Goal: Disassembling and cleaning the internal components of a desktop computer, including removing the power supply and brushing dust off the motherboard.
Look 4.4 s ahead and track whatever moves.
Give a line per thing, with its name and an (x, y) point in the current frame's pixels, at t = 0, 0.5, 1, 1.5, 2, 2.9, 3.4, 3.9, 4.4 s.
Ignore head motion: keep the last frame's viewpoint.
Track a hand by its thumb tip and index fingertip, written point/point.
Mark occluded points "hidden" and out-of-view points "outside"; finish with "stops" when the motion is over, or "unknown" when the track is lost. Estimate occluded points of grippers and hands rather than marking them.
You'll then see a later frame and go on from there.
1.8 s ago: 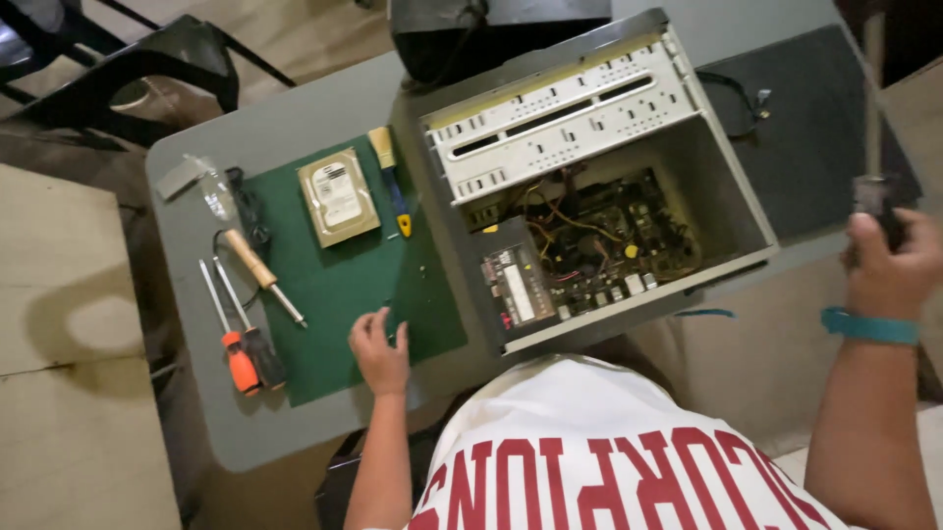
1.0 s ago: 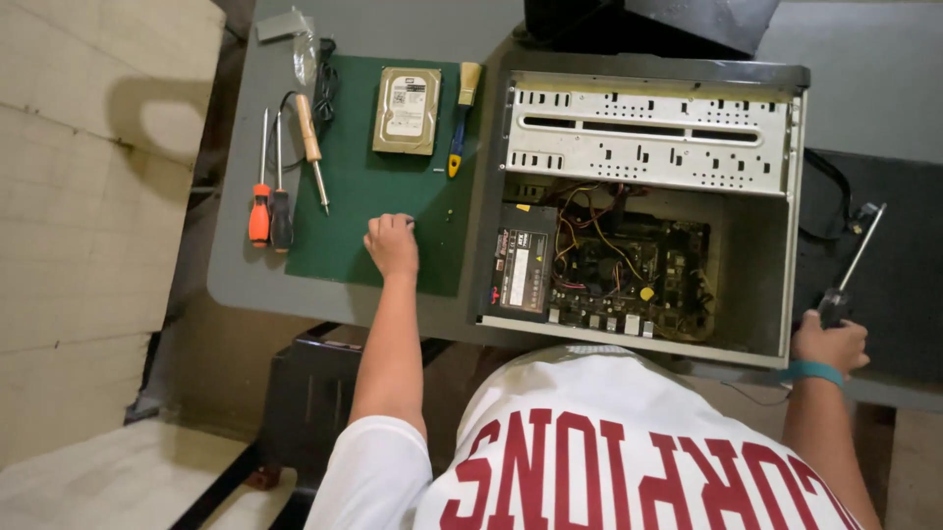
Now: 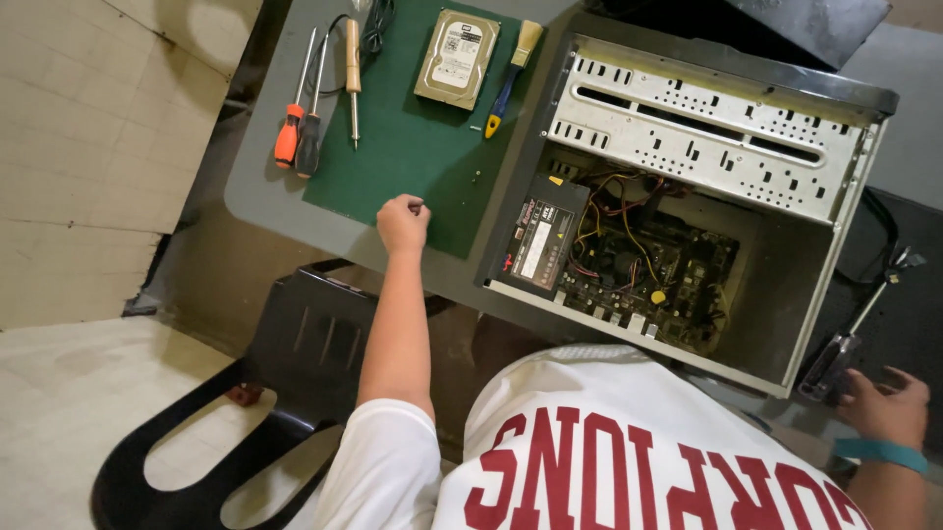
black power supply with cables: (542, 236) (542, 236) (542, 236) (542, 236) (542, 236) (542, 236) (542, 236) (542, 236) (552, 254)
small metal screw: (415, 208) (473, 224) (473, 225) (472, 225) (471, 225) (460, 217) hidden hidden hidden
left hand: (420, 208)/(420, 203) (476, 226)/(474, 221) (478, 153)/(480, 142) (534, 150)/(549, 139) (475, 242)/(480, 228) (467, 221)/(465, 212) (585, 195)/(562, 194) (606, 228)/(567, 177) (586, 178)/(554, 174)
right hand: (849, 372)/(893, 371) (853, 363)/(885, 354) (885, 365)/(905, 348) (747, 317)/(754, 303) (768, 322)/(776, 308) (779, 316)/(781, 304) (758, 311)/(754, 304) (752, 319)/(749, 315) (751, 325)/(750, 323)

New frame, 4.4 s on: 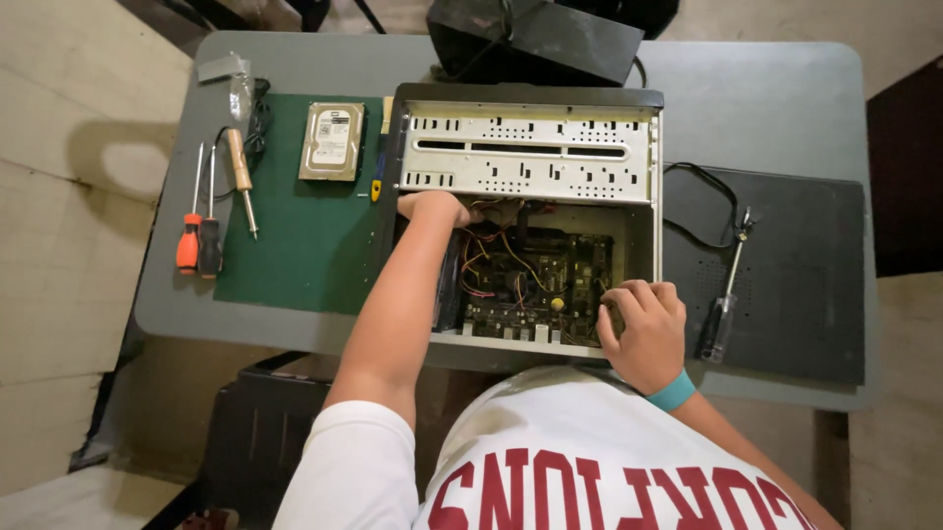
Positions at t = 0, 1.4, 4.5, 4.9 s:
black power supply with cables: (448, 287) (445, 289) (415, 255) (415, 255)
alligator clip with blue coiled cord: hidden hidden (713, 427) (699, 284)
left hand: (458, 213)/(436, 217) (470, 253)/(434, 229) (684, 419)/(669, 419) (730, 457)/(774, 457)
right hand: (607, 303)/(607, 302) (598, 307)/(604, 300) outside/(921, 393) (788, 346)/(768, 332)

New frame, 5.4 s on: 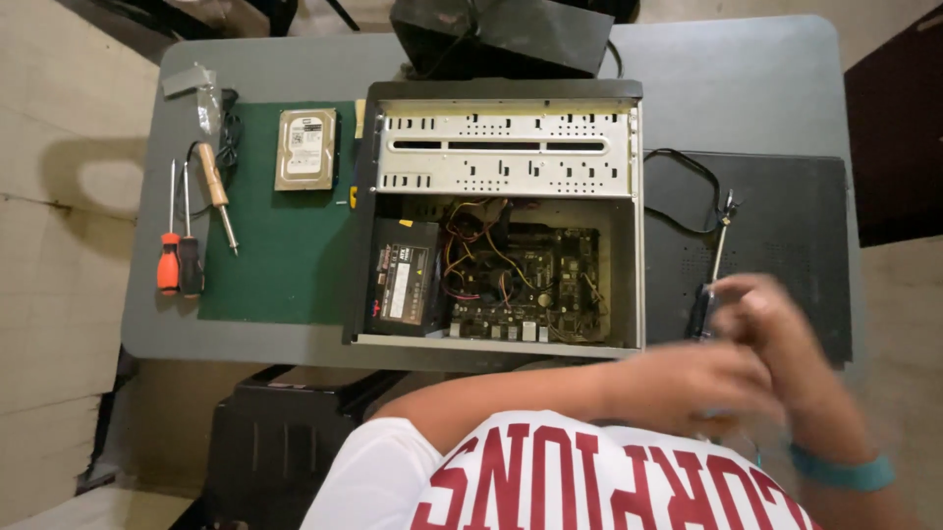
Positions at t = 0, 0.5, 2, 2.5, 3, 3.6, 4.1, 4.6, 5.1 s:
black power supply with cables: (404, 277) (404, 277) (404, 277) (404, 277) (404, 277) (404, 277) (406, 275) (440, 280) (438, 275)
left hand: (740, 419)/(767, 417) (693, 360)/(693, 360) (623, 363)/(617, 345) (623, 363)/(613, 346) (613, 341)/(607, 332) (381, 327)/(400, 349) (421, 323)/(419, 329) (426, 325)/(417, 324) (391, 332)/(387, 327)
right hand: (748, 294)/(712, 293) (703, 328)/(657, 334) (668, 356)/(675, 369) (659, 355)/(685, 375) (651, 352)/(651, 319) (458, 275)/(428, 225) (445, 293)/(382, 217) (482, 264)/(398, 241) (480, 282)/(426, 222)

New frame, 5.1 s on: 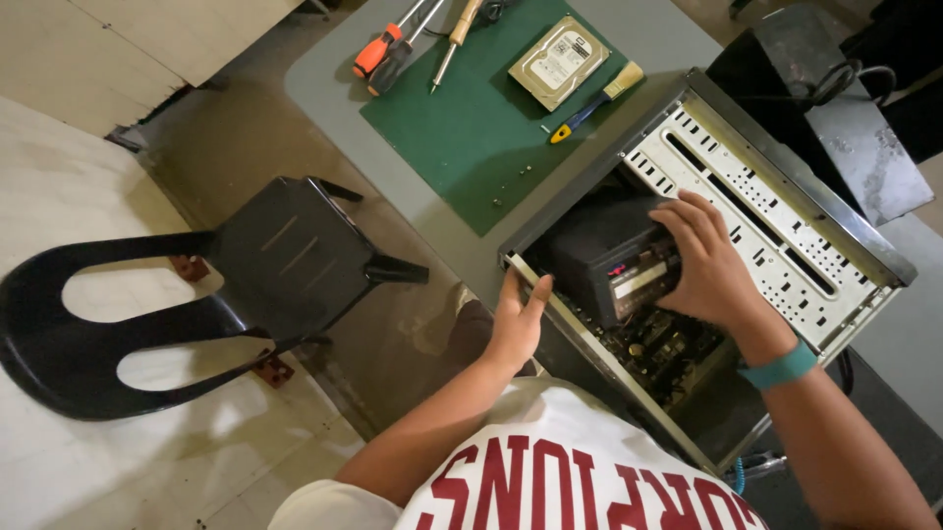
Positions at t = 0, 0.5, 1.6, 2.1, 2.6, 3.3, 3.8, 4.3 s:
black power supply with cables: (619, 262) (699, 302) outside outside outside (615, 159) (461, 143) (467, 131)
left hand: (550, 272)/(526, 259) (525, 304)/(488, 271) (741, 441)/(827, 372) (744, 452)/(781, 432) (668, 325)/(722, 313) (492, 15)/outside outside (513, 1)/outside
right hand: (639, 296)/(655, 216) (725, 351)/(804, 282) outside outside (921, 512)/outside (605, 241)/(763, 77) (495, 146)/(451, 47) (508, 136)/(463, 59)

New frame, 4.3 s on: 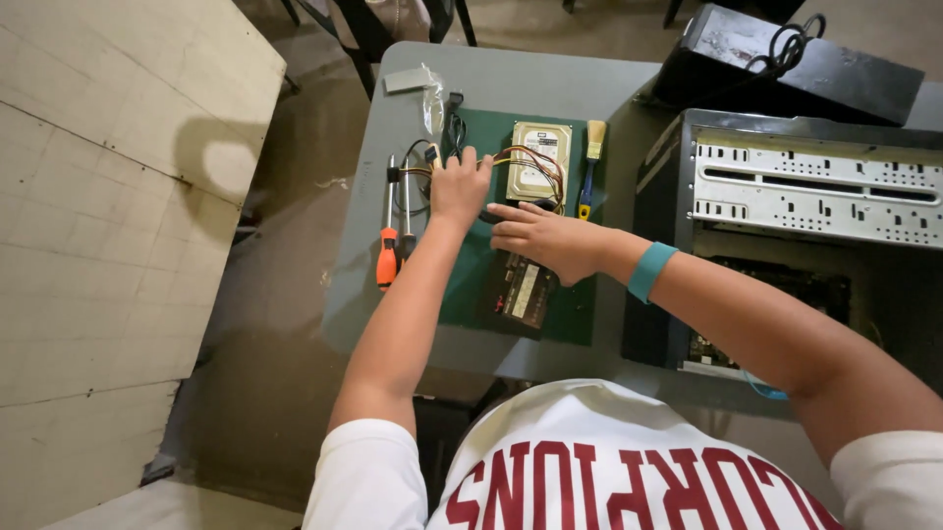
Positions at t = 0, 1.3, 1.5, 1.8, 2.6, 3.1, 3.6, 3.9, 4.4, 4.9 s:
green RAM stick: hidden hidden hidden hidden (763, 272) (763, 272) (763, 272) (763, 272) (771, 276) (729, 284)
left hand: (482, 166)/(486, 159) (513, 203)/(498, 168) (527, 177)/(507, 156) (694, 173)/(705, 155) (658, 327)/(665, 280) (684, 324)/(686, 280) (673, 340)/(680, 302) (671, 331)/(663, 318) (715, 276)/(711, 284) (743, 286)/(740, 284)

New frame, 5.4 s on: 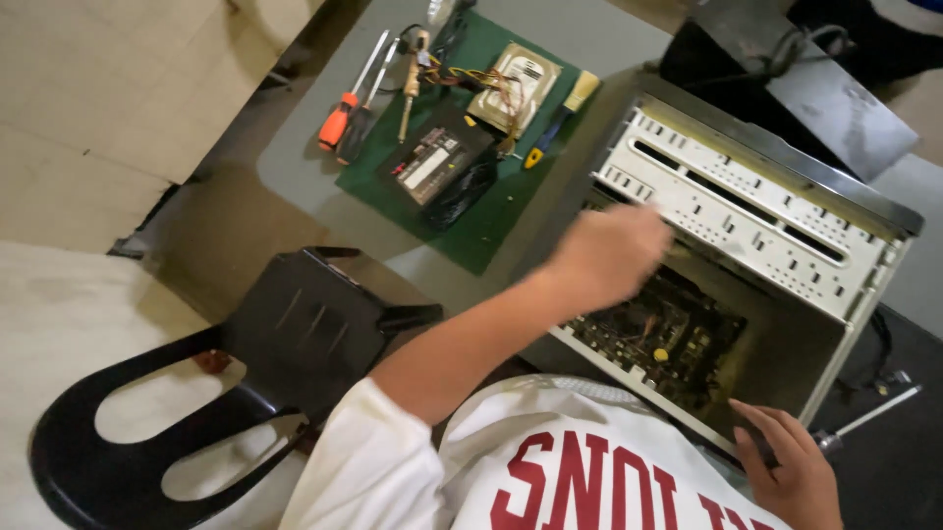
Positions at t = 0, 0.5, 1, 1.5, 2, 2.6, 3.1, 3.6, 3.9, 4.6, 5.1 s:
green RAM stick: (558, 237) (480, 208) (465, 207) (450, 205) (454, 207) (390, 164) (338, 128) (414, 144) (412, 146) (412, 146) hidden
soldering iron with wooden handle: (411, 85) (411, 85) (411, 85) (411, 85) (411, 85) (411, 85) (411, 85) (411, 85) (413, 91) (409, 60) (451, 56)
left hand: (619, 244)/(631, 249) (467, 230)/(458, 235) (469, 253)/(469, 264) (443, 173)/(410, 110) (464, 181)/(420, 107) (417, 229)/(425, 229) (340, 149)/(353, 151) (408, 158)/(414, 166) (411, 143)/(402, 146) (401, 89)/(390, 97) (617, 317)/(626, 321)
right hand: (737, 432)/(731, 403) (650, 387)/(645, 358) (479, 269)/(484, 272) (482, 239)/(492, 238) (486, 243)/(491, 242) (452, 263)/(457, 260) (491, 222)/(494, 201) (593, 328)/(610, 306) (626, 364)/(644, 350) (641, 402)/(649, 390) (715, 466)/(721, 454)

